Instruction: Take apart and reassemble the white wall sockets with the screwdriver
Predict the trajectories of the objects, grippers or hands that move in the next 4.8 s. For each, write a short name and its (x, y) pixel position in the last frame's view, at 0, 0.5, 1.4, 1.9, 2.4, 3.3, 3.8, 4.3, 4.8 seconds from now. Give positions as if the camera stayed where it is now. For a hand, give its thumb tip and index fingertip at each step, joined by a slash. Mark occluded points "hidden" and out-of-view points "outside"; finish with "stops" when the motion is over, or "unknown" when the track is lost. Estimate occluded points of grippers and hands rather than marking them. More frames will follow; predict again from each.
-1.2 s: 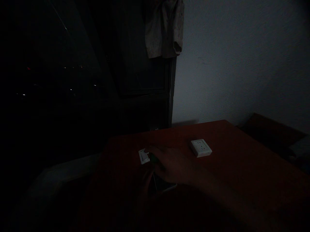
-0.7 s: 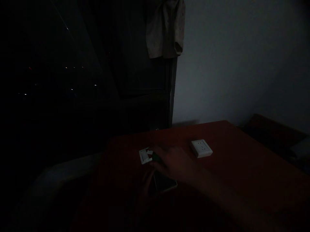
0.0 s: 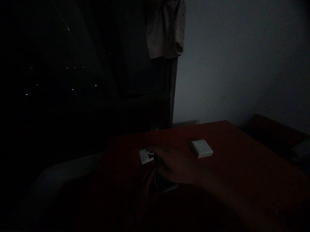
green-handled screwdriver: (158, 160) (156, 160) (160, 159) (156, 161) (158, 160) (158, 160) (170, 154) (174, 157) (177, 154)
left hand: (158, 182)/(157, 174) (158, 182)/(157, 175) (162, 190)/(157, 167) (158, 182)/(158, 174) (163, 189)/(157, 168) (162, 190)/(156, 168) (161, 189)/(156, 169) (161, 189)/(156, 169) (156, 183)/(154, 164)
right hand: (159, 167)/(148, 150) (159, 166)/(147, 151) (158, 163)/(152, 149) (149, 166)/(152, 154) (152, 163)/(151, 149) (151, 165)/(159, 156) (163, 156)/(169, 152) (181, 168)/(181, 160) (185, 161)/(183, 159)

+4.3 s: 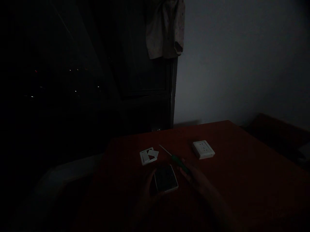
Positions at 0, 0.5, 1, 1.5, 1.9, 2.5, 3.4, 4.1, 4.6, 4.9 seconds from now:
green-handled screwdriver: (174, 159) (177, 156) (178, 159) (180, 159) (179, 159) (180, 162) (176, 164) (173, 167) stops
white switch rocker: (153, 153) (153, 153) (153, 153) (155, 152) (156, 153) (169, 175) stops
left hand: (162, 191)/(156, 170) (157, 184)/(154, 165) (152, 160)/(151, 151) (157, 155)/(153, 147) (157, 155)/(155, 146) (168, 184)/(171, 165) (165, 177)/(165, 166) stops
right hand: (182, 170)/(182, 162) (185, 162)/(184, 161) (182, 163)/(178, 163) (182, 162)/(179, 164) (181, 163)/(178, 163) (177, 167)/(178, 169) (173, 171)/(174, 171) (171, 173)/(171, 174) (171, 173)/(170, 172) (171, 173)/(170, 171)

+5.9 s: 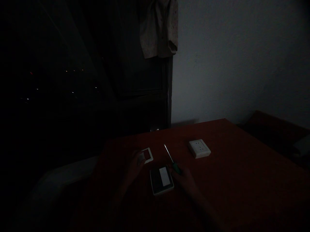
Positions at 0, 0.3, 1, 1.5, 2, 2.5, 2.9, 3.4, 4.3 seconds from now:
green-handled screwdriver: (173, 163) (173, 163) (172, 163) (173, 164) (173, 164) (173, 164) (173, 163) (173, 164) (171, 170)
white switch rocker: (142, 157) (142, 157) (142, 157) (144, 155) (146, 154) (150, 161) (156, 176) stops
left hand: (143, 159)/(144, 152) (142, 160)/(144, 154) (141, 159)/(141, 153) (147, 157)/(144, 154) (148, 153)/(145, 151) (151, 166)/(149, 158) (158, 180)/(154, 168) (157, 181)/(155, 170) (158, 179)/(157, 171)
right hand: (170, 169)/(170, 171) (170, 170)/(170, 171) (170, 170)/(170, 171) (171, 170)/(170, 171) (171, 170)/(169, 171) (171, 171)/(169, 171) (171, 170)/(170, 171) (171, 170)/(169, 171) (167, 175)/(169, 179)

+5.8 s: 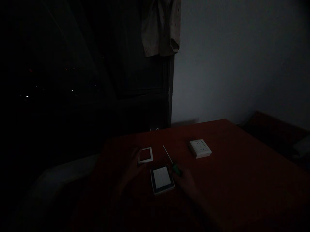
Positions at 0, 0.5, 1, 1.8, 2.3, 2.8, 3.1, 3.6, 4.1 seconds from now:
green-handled screwdriver: (173, 164) (174, 163) (176, 162) (171, 166) (170, 168) (171, 173) (177, 163) (209, 162) (205, 167)
white switch box with dark inner plate: (162, 180) (162, 180) (162, 180) (164, 183) (162, 183) (162, 184) (168, 174) (183, 155) hidden
white switch rocker: (165, 176) (165, 176) (165, 176) (166, 176) (164, 177) (164, 178) (170, 169) (185, 150) hidden
white switch rocker: (158, 178) (158, 178) (158, 178) (159, 178) (157, 178) (157, 179) (164, 170) (180, 151) hidden
white square cover frame: (145, 155) (145, 155) (161, 173) (163, 178) (161, 179) (161, 179) (167, 170) (183, 151) hidden
left hand: (144, 162)/(143, 149) (145, 162)/(142, 148) (158, 184)/(158, 162) (163, 191)/(158, 167) (156, 183)/(151, 167) (158, 190)/(149, 170) (166, 179)/(157, 162) (182, 160)/(174, 145) unknown
right hand: (170, 170)/(170, 172) (171, 170)/(170, 172) (172, 168)/(172, 171) (170, 172)/(168, 171) (170, 174)/(168, 169) (172, 178)/(170, 175) (178, 169)/(177, 165) (211, 167)/(206, 160) (211, 168)/(204, 162)

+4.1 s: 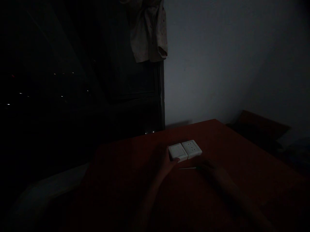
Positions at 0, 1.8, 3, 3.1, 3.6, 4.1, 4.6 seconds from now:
green-handled screwdriver: (197, 168) (188, 162) stops
right hand: (202, 168)/(196, 163) (147, 178)/(142, 167) (155, 172)/(149, 174) (155, 172)/(150, 174) (155, 172)/(150, 170) (154, 172)/(148, 171) (153, 172)/(148, 173)

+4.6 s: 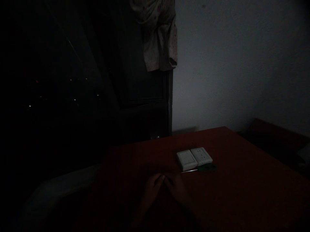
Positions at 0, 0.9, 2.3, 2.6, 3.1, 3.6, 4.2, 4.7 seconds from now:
right hand: (163, 176)/(158, 178) (164, 176)/(162, 176) (164, 175)/(165, 181) (164, 175)/(164, 181) (164, 175)/(163, 181) stops

